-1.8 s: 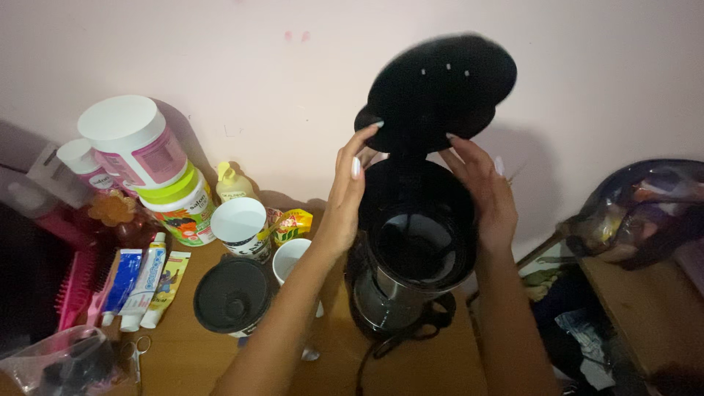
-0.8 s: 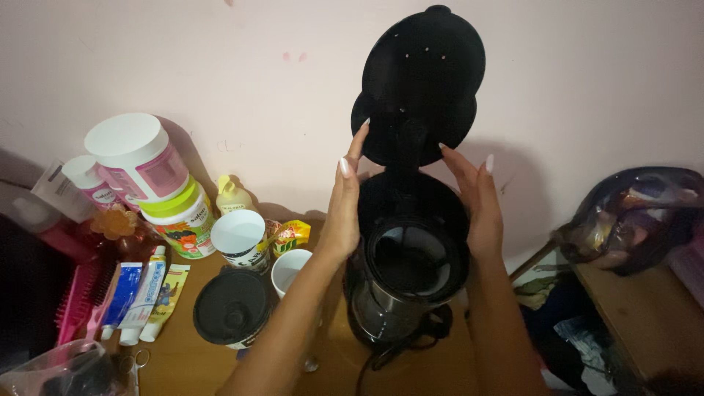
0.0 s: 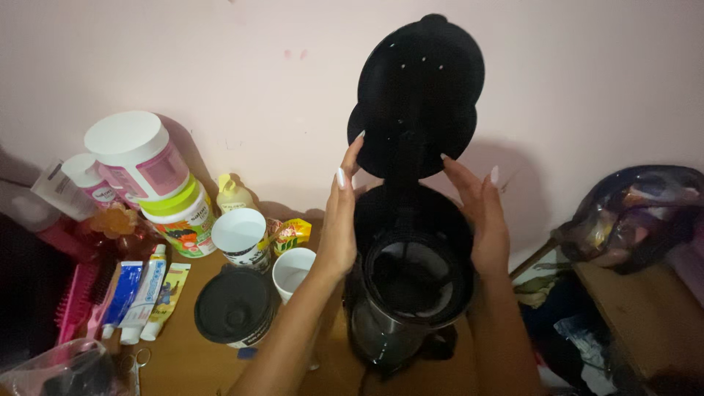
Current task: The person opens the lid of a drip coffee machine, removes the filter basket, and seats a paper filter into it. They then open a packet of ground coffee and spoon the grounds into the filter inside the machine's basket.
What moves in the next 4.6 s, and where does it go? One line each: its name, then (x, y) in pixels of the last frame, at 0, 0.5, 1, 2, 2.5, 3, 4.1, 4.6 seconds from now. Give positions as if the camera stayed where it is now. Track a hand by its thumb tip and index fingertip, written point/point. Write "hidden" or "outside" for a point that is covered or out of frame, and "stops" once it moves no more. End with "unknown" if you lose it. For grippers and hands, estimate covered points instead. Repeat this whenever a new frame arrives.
black power cord with plug: (374, 377) (374, 377) (374, 377) (386, 386) (422, 395) (422, 391) (440, 383) (440, 382)
left hand: (338, 174)/(357, 137) (340, 172)/(353, 136) (347, 252)/(325, 206) (378, 388)/(369, 370) outside outside (432, 335)/(362, 255) (378, 290)/(359, 247)
right hand: (496, 175)/(446, 160) (491, 171)/(444, 155) (462, 296)/(462, 276) (406, 325)/(439, 247) (414, 309)/(445, 231) (431, 331)/(475, 255) outside/(444, 389) outside/(441, 391)

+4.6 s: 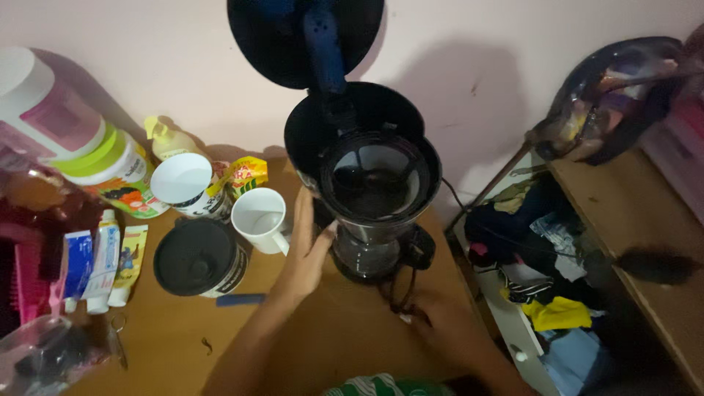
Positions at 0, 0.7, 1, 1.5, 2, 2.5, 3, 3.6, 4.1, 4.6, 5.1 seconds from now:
black drip coffee maker with hinged lid: (363, 174) (357, 167) (349, 177) (359, 182) (362, 188) (365, 183) (359, 169) (362, 175) (366, 178) stops
black power cord with plug: (403, 303) (405, 297) (419, 256) (445, 189) (425, 242) hidden hidden hidden hidden hidden hidden
left hand: (334, 224)/(308, 181) (330, 208)/(320, 171) (322, 204)/(313, 166) (335, 214)/(316, 171) (331, 222)/(319, 174) (265, 188)/(257, 132) (327, 3)/outside outside (325, 58)/(319, 17) (313, 51)/(320, 27) (302, 37)/(321, 36)
right hand: (411, 320)/(407, 310) (420, 303)/(418, 293) (458, 275)/(456, 262) (459, 199)/(457, 194) (421, 234)/(423, 222) (445, 206)/(446, 197) outside outside (388, 63)/(418, 4) (361, 33)/(327, 60) outside

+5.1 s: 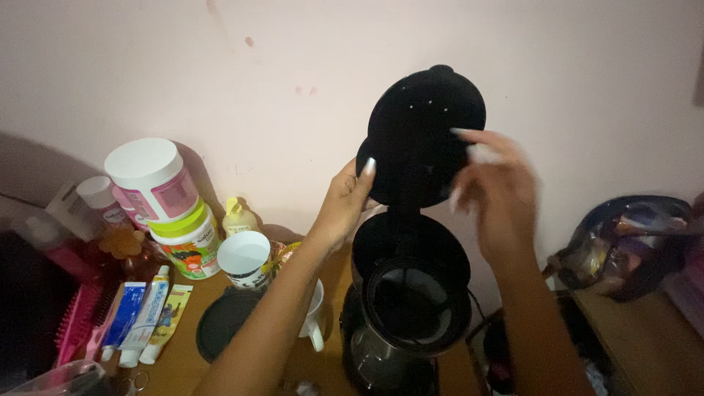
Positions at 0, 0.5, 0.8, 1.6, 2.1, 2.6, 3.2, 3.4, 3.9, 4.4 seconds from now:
mesh coffee filter with black frame: (414, 304) (414, 304) (414, 304) (414, 304) (414, 304) (414, 304) (409, 306) (408, 306) (410, 291) (422, 275)
small black measuring scoop: hidden hidden hidden hidden (451, 340) (515, 345) (480, 384) (470, 386) (521, 302) (480, 215)
left hand: (374, 166)/(386, 164) (390, 196)/(388, 151) (392, 197)/(384, 169) (370, 330)/(373, 280) (356, 302)/(368, 283) (374, 285)/(384, 251) (382, 267)/(376, 258) (378, 258)/(372, 261) (394, 231)/(390, 236) (404, 214)/(398, 210)
right hand: (477, 158)/(464, 142) (427, 194)/(434, 167) (423, 199)/(437, 172) (420, 337)/(421, 328) (503, 359)/(504, 340) (544, 350)/(540, 327) outside outside (545, 338)/(544, 313) (495, 257)/(472, 235)

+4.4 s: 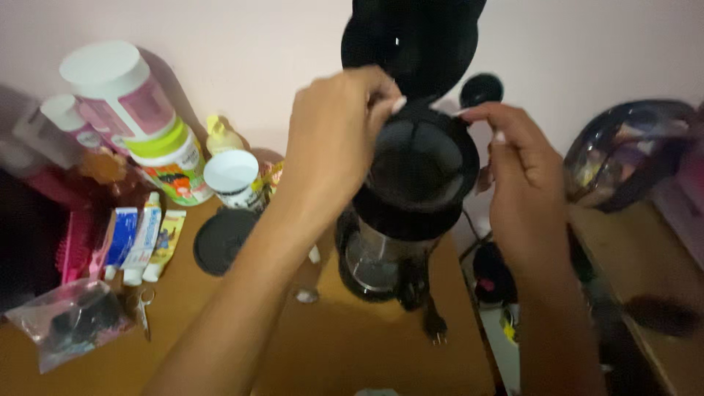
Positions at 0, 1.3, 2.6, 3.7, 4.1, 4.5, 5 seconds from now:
mesh coffee filter with black frame: (418, 160) (428, 149) (404, 108) (382, 174) (407, 250) (370, 295) (355, 291)
black plastic filter basket: (409, 198) (383, 178) (375, 143) (342, 215) (298, 222) (315, 238) (319, 238)
small black measuring scoop: (482, 97) (456, 105) (426, 44) (415, 108) (432, 209) (398, 285) (381, 285)
left hand: (398, 97)/(392, 95) (350, 142)/(373, 116) (336, 89)/(360, 86) (350, 251)/(293, 166) (317, 254)/(246, 188) (325, 265)/(265, 202) (332, 262)/(280, 202)
right hand: (495, 142)/(472, 121) (446, 118)/(436, 132) (427, 76)/(421, 84) (418, 125)/(423, 165) (438, 222)/(436, 245) (391, 285)/(388, 291) (367, 285)/(383, 276)

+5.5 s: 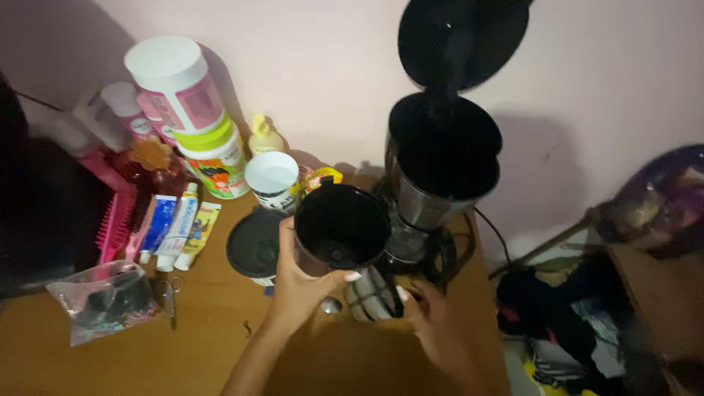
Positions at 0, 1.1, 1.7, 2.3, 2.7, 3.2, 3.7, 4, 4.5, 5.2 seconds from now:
black plastic filter basket: (341, 229) (270, 140) (267, 144) (268, 147) (271, 129) (410, 69) (535, 123) (467, 153) (452, 160) (445, 165)
left hand: (359, 274)/(317, 211) (287, 159)/(267, 104) (268, 145)/(254, 104) (267, 147)/(260, 109) (278, 136)/(241, 77) (385, 121)/(335, 45) (358, 142)/(366, 79) (418, 150)/(425, 109) (418, 165)/(419, 139) (414, 172)/(414, 144)
right hand: (404, 293)/(408, 285) (257, 180)/(281, 102) (252, 176)/(278, 113) (260, 180)/(279, 103) (283, 172)/(285, 75) (432, 100)/(463, 41) (493, 182)/(578, 33) (449, 207)/(472, 96) (432, 203)/(464, 108) (428, 199)/(476, 139)

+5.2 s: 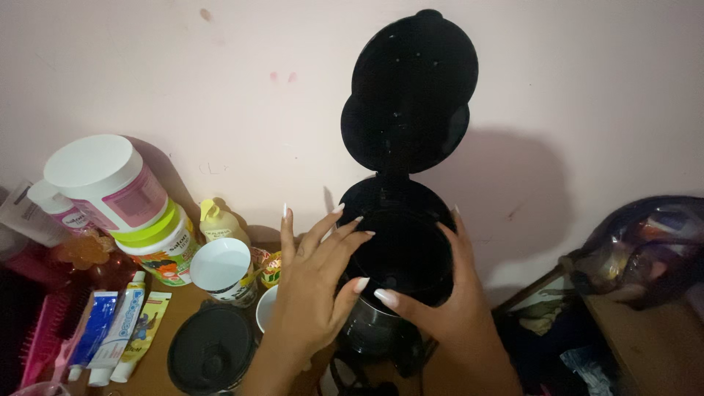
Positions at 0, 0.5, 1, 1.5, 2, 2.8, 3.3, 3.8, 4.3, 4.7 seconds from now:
black plastic filter basket: (401, 253) (402, 255) (400, 261) (399, 260) (398, 259) (402, 232) (346, 257) (362, 260) (371, 262) (366, 255)
left hand: (367, 270)/(367, 233) (374, 277)/(364, 231) (364, 258)/(360, 243) (364, 231)/(353, 224) (364, 229)/(352, 223) (432, 303)/(329, 173) (373, 325)/(302, 184) (378, 325)/(320, 180) (352, 305)/(375, 212) (367, 283)/(325, 186)
right hand: (386, 293)/(433, 217) (394, 300)/(441, 216) (425, 242)/(433, 221) (417, 227)/(428, 222) (418, 225)/(430, 222) (472, 211)/(481, 207) (492, 291)/(481, 256) (509, 312)/(494, 290) (351, 359)/(379, 241) (338, 356)/(349, 259)

